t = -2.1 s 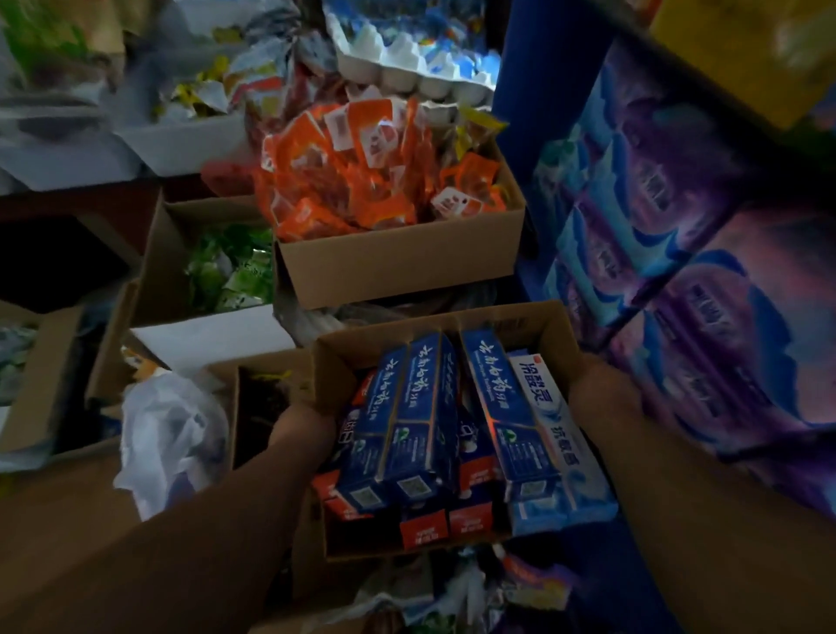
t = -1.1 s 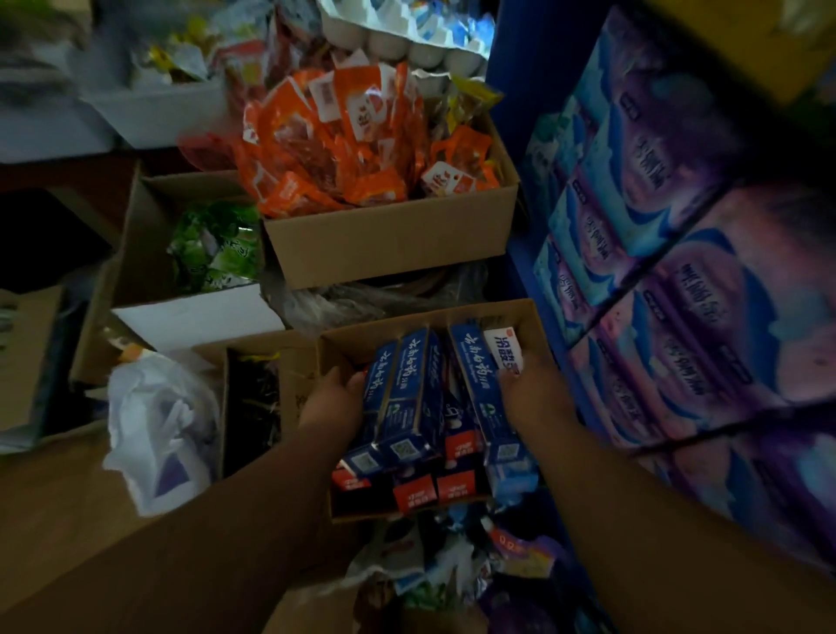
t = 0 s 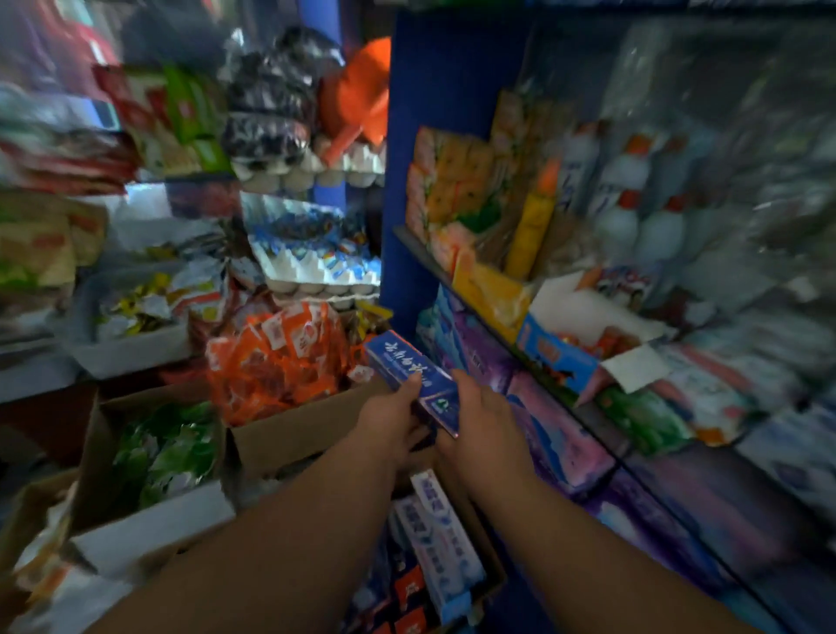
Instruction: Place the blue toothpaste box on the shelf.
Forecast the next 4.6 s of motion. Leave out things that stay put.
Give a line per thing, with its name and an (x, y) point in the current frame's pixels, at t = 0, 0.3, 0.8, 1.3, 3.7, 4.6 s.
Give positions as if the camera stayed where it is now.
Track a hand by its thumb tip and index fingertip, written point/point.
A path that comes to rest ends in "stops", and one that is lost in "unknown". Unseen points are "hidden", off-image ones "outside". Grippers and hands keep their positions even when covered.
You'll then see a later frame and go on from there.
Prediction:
single blue toothpaste box: (415, 379) (389, 259) outside outside hidden hidden
pair of blue toothpaste boxes: (378, 575) hidden hidden hidden (351, 549) (377, 526)
left hand: (421, 378)/(428, 389) (392, 271)/(404, 276) outside (542, 3)/outside (324, 571)/(324, 557) (370, 552)/(377, 550)
right hand: (438, 424)/(451, 365) (403, 294)/(450, 258) outside outside (343, 563)/(361, 547) (378, 531)/(443, 512)

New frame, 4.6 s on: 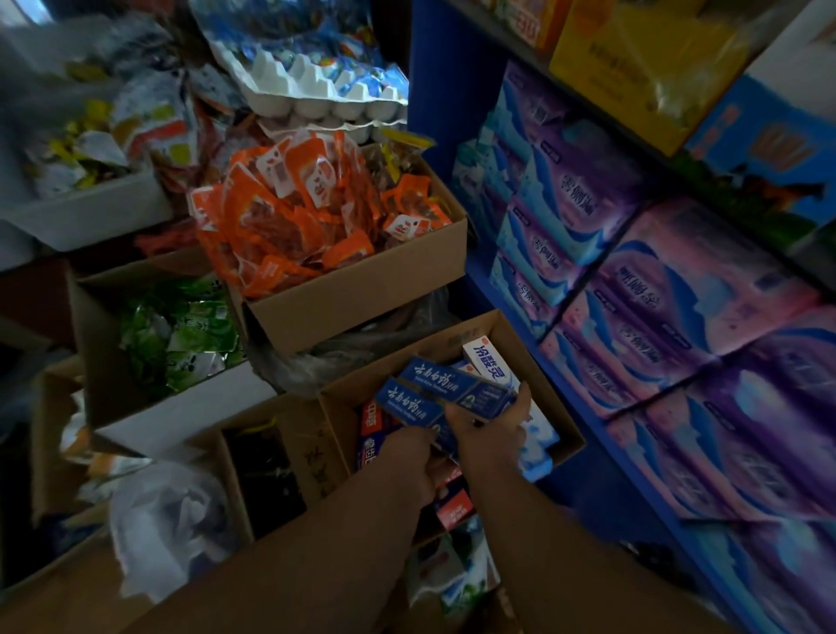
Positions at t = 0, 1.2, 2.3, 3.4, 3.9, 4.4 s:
pair of blue toothpaste boxes: (441, 399) outside hidden hidden hidden hidden
left hand: (444, 429)/(450, 427) outside unknown

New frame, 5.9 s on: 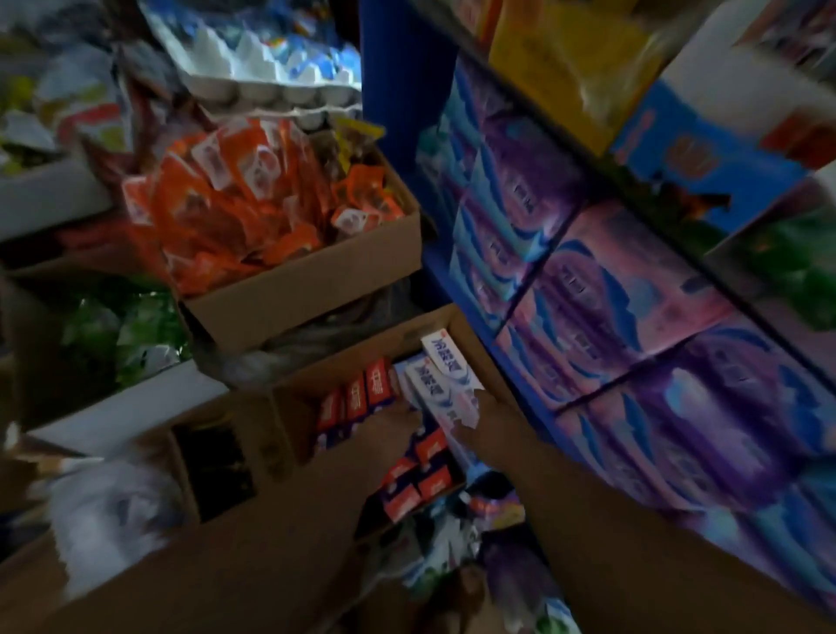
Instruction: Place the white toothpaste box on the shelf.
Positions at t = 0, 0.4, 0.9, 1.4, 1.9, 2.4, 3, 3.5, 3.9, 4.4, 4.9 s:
pair of white toothpaste boxes: (444, 382) (450, 385) (433, 377) (433, 387) (428, 386) (465, 228) hidden hidden hidden hidden hidden
right hand: (450, 429)/(475, 383) (453, 429)/(479, 406) (448, 415)/(463, 386) (472, 420)/(492, 387) (439, 399)/(491, 382) (489, 281)/(530, 237) unknown

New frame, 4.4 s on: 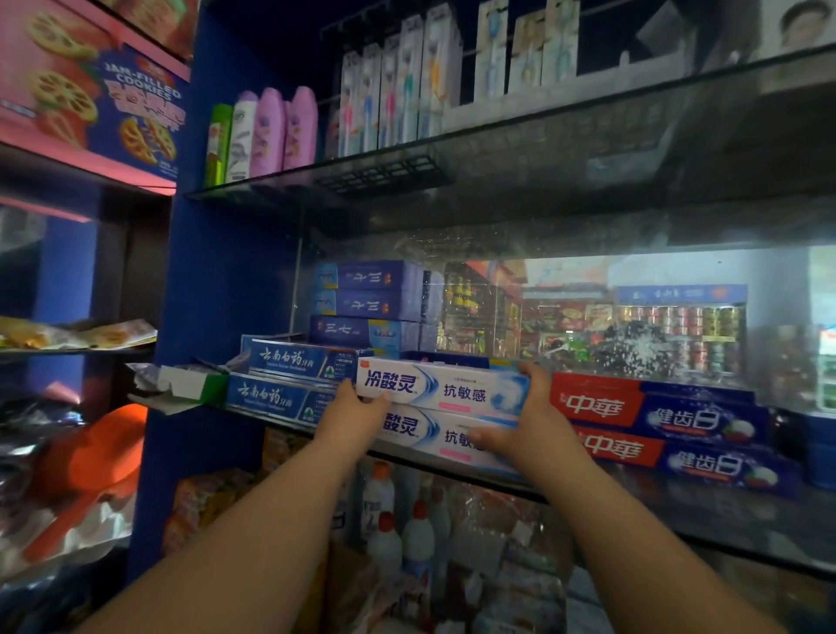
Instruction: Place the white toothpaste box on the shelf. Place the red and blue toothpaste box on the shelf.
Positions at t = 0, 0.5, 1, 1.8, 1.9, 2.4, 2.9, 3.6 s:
left hand: (386, 392)/(364, 386) (391, 408)/(367, 392) (396, 415)/(361, 376) (400, 400)/(387, 369) (401, 400)/(389, 371) (396, 407)/(386, 373) (372, 455)/(365, 407) outside
right hand: (464, 437)/(512, 366) (479, 431)/(519, 385) (474, 413)/(528, 383) (498, 391)/(524, 399) (494, 393)/(524, 398) (492, 389)/(533, 379) (420, 434)/(464, 375) outside

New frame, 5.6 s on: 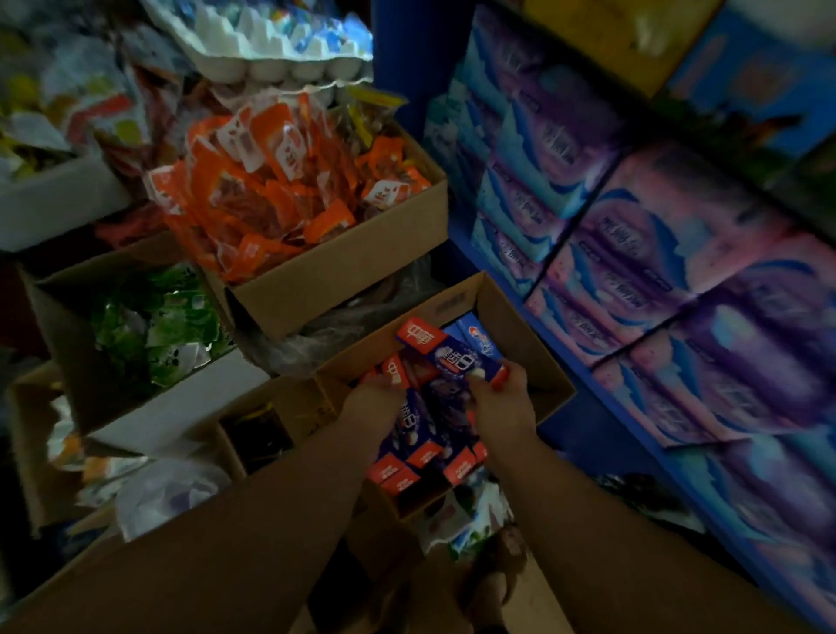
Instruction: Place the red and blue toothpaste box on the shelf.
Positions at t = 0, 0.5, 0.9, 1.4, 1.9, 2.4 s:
single red and blue toothpaste box: (452, 353) (463, 362) (497, 334) hidden hidden hidden
right hand: (474, 371)/(498, 356) (493, 387)/(506, 372) (545, 365)/(570, 341) unknown

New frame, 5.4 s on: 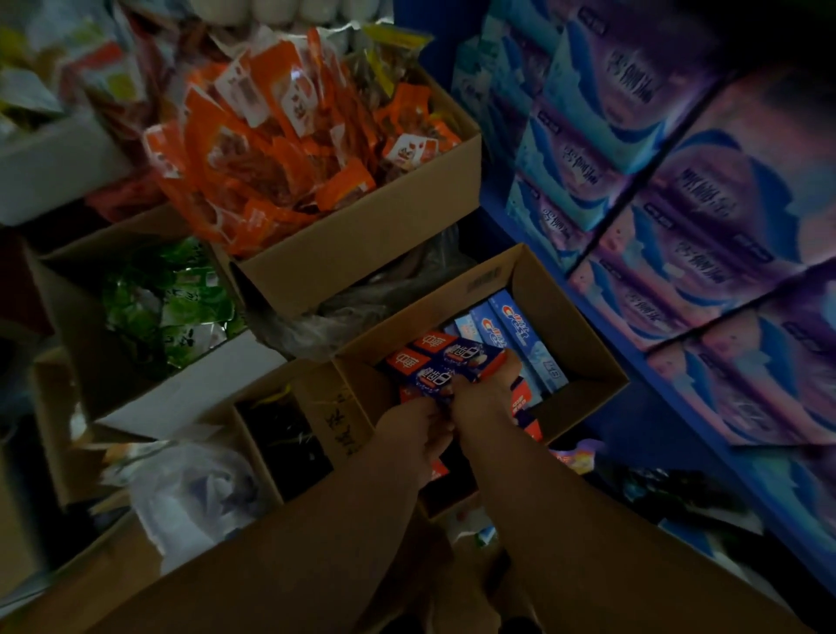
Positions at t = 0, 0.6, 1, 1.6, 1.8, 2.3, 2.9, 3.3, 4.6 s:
pair of red and blue toothpaste boxes: (447, 369) (542, 349) outside hidden hidden hidden hidden hidden hidden
left hand: (448, 405)/(455, 405) (452, 308)/(507, 312) (776, 274)/(778, 289) unknown
right hand: (464, 380)/(502, 348) (622, 395)/(673, 332) outside unknown

